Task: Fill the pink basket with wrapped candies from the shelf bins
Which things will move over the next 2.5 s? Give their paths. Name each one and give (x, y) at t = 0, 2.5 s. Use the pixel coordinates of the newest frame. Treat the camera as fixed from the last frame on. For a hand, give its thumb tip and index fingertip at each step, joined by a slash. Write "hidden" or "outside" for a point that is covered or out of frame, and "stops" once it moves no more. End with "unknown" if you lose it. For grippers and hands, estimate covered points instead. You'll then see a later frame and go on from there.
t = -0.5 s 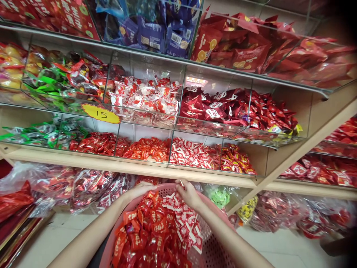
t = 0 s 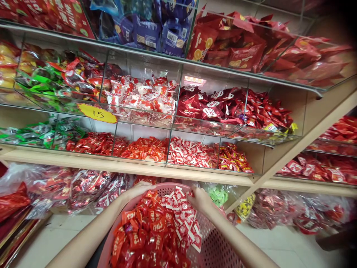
pink perforated plastic basket: (167, 235) (175, 241)
left hand: (155, 186)/(154, 193) (144, 190)/(147, 191)
right hand: (190, 194)/(191, 195) (259, 263)/(250, 231)

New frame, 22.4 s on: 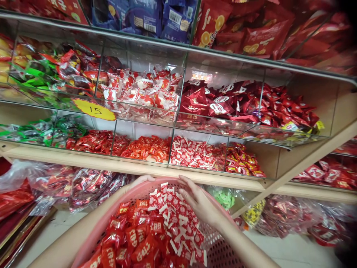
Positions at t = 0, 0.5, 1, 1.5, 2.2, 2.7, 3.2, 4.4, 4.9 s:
pink perforated plastic basket: (162, 235) (165, 234) (167, 233) (167, 227) (167, 227) (167, 227) (167, 227) (161, 234) (162, 234)
handful of red-and-white wrapped candies: hidden hidden hidden hidden hidden (199, 150) (207, 141) (186, 181) (186, 183)
right hand: (183, 190)/(180, 175) (192, 161)/(203, 150) (182, 161)/(197, 150) (183, 164)/(195, 150) (186, 160)/(194, 150) (195, 152)/(198, 146) (203, 139)/(203, 140) (182, 183)/(183, 183) (182, 184)/(183, 185)

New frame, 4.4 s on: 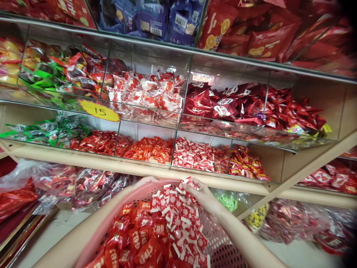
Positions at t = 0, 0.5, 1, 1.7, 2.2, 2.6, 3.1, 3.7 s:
handful of red-and-white wrapped candies: (189, 182) (189, 184) (191, 186) (186, 189) (193, 185) (191, 189) stops
right hand: (185, 185)/(186, 185) (185, 186)/(186, 187) (186, 186)/(185, 189) (181, 191)/(180, 187) (186, 186)/(185, 186) (184, 189)/(187, 190) (185, 192)/(186, 198) (186, 188)/(182, 187)

